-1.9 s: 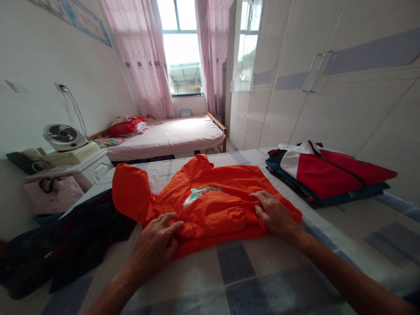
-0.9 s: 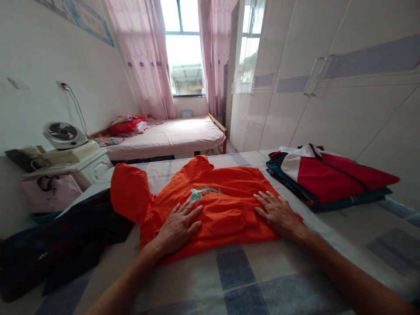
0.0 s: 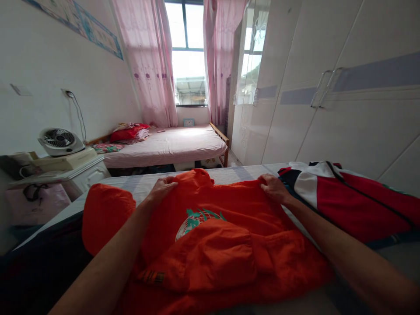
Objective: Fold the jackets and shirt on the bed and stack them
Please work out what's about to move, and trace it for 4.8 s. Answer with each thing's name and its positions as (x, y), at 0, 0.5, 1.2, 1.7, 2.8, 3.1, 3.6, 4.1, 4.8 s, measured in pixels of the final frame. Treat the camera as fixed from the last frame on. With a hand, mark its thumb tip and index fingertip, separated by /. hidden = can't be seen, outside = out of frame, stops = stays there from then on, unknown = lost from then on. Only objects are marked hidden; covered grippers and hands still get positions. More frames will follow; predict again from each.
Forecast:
orange hooded jacket: (210, 236) (213, 249) (202, 249) (205, 258) (210, 257) (210, 264) (207, 260) (211, 267) (210, 256)
left hand: (182, 185)/(183, 184) (161, 229)/(169, 226) (168, 232)/(171, 234) (158, 227)/(167, 225) (163, 238)/(182, 220) (177, 248)/(187, 244) (173, 250)/(188, 235) (172, 233)/(178, 229) (172, 214)/(181, 214)
right hand: (262, 184)/(258, 183) (281, 211)/(274, 210) (208, 194)/(206, 191) (270, 259)/(264, 271) (258, 256)/(255, 242) (278, 255)/(277, 265) (224, 245)/(224, 232) (289, 209)/(293, 214) (273, 209)/(268, 194)

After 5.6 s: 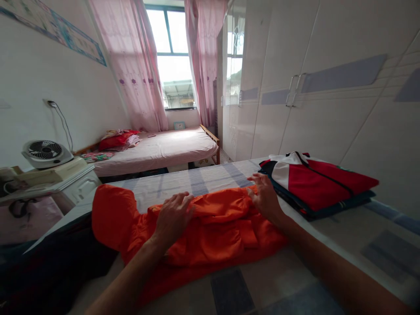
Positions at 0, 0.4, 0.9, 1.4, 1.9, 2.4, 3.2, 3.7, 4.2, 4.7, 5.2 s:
orange hooded jacket: (202, 234) (200, 237) (200, 236) (204, 236) (209, 233) (208, 230) (211, 231) (208, 232) (211, 234) (212, 231) (213, 230)
left hand: (192, 207)/(192, 199) (182, 202)/(183, 201) (171, 196)/(170, 197) (164, 209)/(174, 201) (160, 212)/(169, 203) (190, 221)/(190, 208) (189, 221)/(184, 203) (128, 201)/(98, 190) (161, 222)/(164, 202) (173, 228)/(163, 198) (173, 238)/(179, 224)
right hand: (248, 190)/(246, 182) (206, 222)/(205, 222) (222, 227)/(216, 227) (253, 192)/(247, 192) (254, 198)/(250, 200) (227, 208)/(225, 196) stops

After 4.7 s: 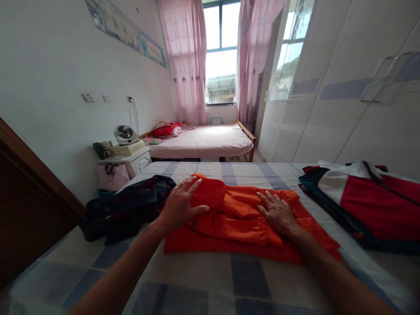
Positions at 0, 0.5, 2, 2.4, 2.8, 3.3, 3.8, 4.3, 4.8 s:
orange hooded jacket: (238, 219) (239, 218) (234, 220) (233, 221) (233, 220) (234, 216) (284, 215) (280, 219) (273, 216)
left hand: (206, 204)/(201, 178) (206, 211)/(211, 202) (181, 197)/(179, 197) (188, 196)/(186, 207) (189, 202)/(190, 205) (197, 192)/(198, 185) (307, 184)/(307, 186) (250, 184)/(242, 187) (247, 184)/(245, 181)
right hand: (259, 205)/(259, 193) (259, 205)/(259, 193) (247, 202)/(247, 187) (271, 193)/(277, 186) (276, 197)/(282, 188) (237, 223)/(237, 206) (321, 241)/(311, 243) (336, 220)/(329, 209) (314, 221)/(304, 211)

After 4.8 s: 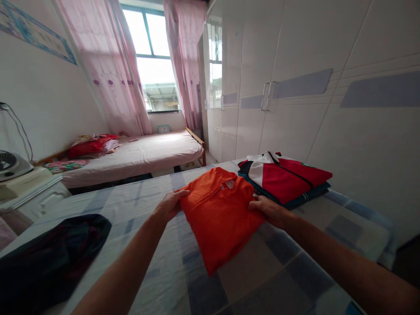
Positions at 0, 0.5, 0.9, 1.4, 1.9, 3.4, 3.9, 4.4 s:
orange hooded jacket: (220, 217) (191, 235) (196, 236) (197, 237) (193, 231) (204, 246) stops
left hand: (192, 193)/(191, 191) (147, 250)/(141, 249) (192, 233)/(191, 211) (191, 232)/(191, 214) (157, 231)/(154, 220) (195, 230)/(203, 215) stops
right hand: (248, 209)/(241, 203) (215, 203)/(206, 196) (220, 203)/(218, 205) (207, 218)/(209, 203) (214, 207)/(213, 198) (188, 199)/(190, 198) (200, 187)/(199, 187) (200, 184)/(199, 183)

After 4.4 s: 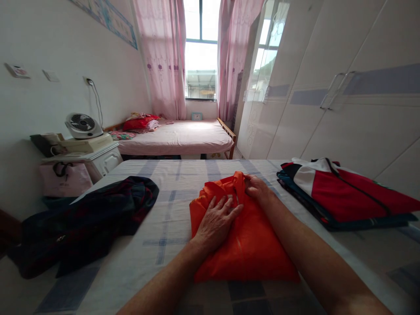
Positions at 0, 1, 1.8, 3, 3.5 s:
orange hooded jacket: (239, 232) (237, 236) (232, 226) (236, 237) (235, 239)
left hand: (234, 217)/(243, 206) (215, 203)/(215, 194) (208, 185)/(214, 184) (222, 207)/(221, 195) (222, 206)/(220, 195)
right hand: (239, 176)/(238, 174) (243, 189)/(240, 183) (240, 181)/(236, 183) (250, 195)/(243, 186) (239, 200)/(232, 191)

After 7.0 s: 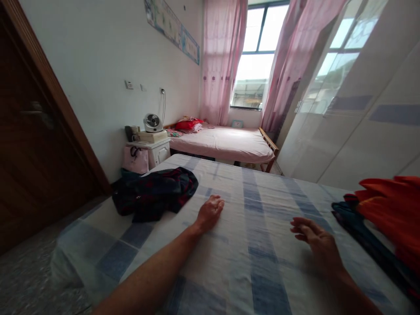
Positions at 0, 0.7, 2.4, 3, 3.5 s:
dark navy and red plaid shirt: (156, 192) (156, 192) (247, 246) (215, 242) (214, 239)
left hand: (223, 201)/(226, 203) (212, 199)/(214, 192) (207, 204)/(204, 197) (189, 206)/(184, 191) (154, 205)/(155, 195)
right hand: (302, 225)/(297, 221) (294, 232)/(287, 225) (301, 232)/(298, 224) (277, 274)/(269, 245) (318, 245)/(300, 234)

